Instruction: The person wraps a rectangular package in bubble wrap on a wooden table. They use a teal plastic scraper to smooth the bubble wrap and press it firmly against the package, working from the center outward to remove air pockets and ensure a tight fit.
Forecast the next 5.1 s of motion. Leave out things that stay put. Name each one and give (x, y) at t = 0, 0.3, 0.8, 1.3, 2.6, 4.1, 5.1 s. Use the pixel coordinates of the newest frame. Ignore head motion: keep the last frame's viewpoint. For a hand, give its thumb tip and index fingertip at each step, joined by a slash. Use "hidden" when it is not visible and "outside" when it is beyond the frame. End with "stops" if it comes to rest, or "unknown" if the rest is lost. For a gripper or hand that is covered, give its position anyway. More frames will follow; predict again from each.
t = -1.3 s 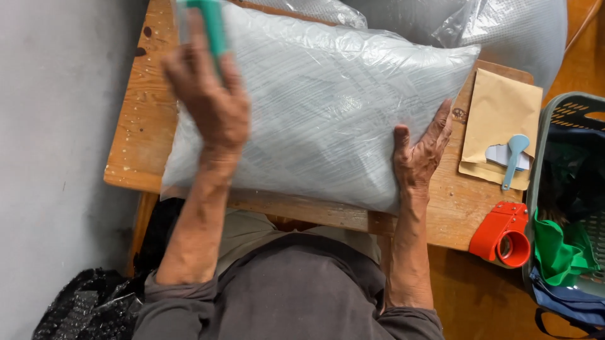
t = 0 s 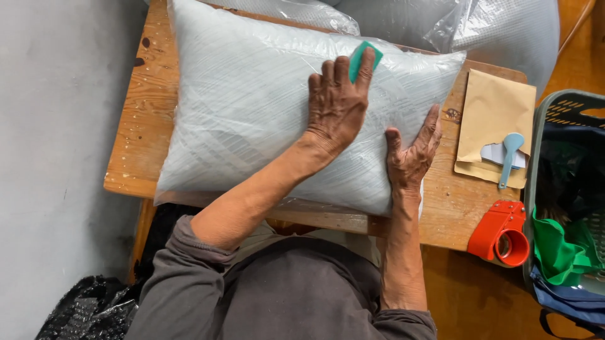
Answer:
teal scraper block: (364, 62) (204, 19) outside (323, 32) outside (251, 244) (498, 134)
left hand: (345, 85)/(362, 45) (208, 36)/(193, 8) (161, 18)/(164, 20) (319, 53)/(319, 18) (163, 1)/outside (248, 261)/(242, 230) (291, 180)/(265, 131)
right hand: (392, 131)/(438, 107) (388, 130)/(437, 106) (390, 132)/(438, 109) (391, 132)/(438, 108) (391, 131)/(437, 108) (353, 169)/(387, 123) (483, 142)/(509, 139)

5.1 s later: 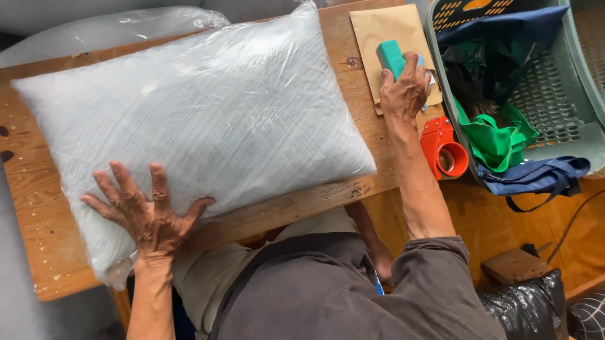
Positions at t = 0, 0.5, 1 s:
plastic-wrapped pillow package: (199, 132) (199, 132) (197, 120)
left hand: (216, 198)/(155, 167) (140, 201)/(63, 174) (134, 194)/(55, 164)
right hand: (385, 74)/(403, 61) (333, 107)/(339, 80) (319, 113)/(336, 85)

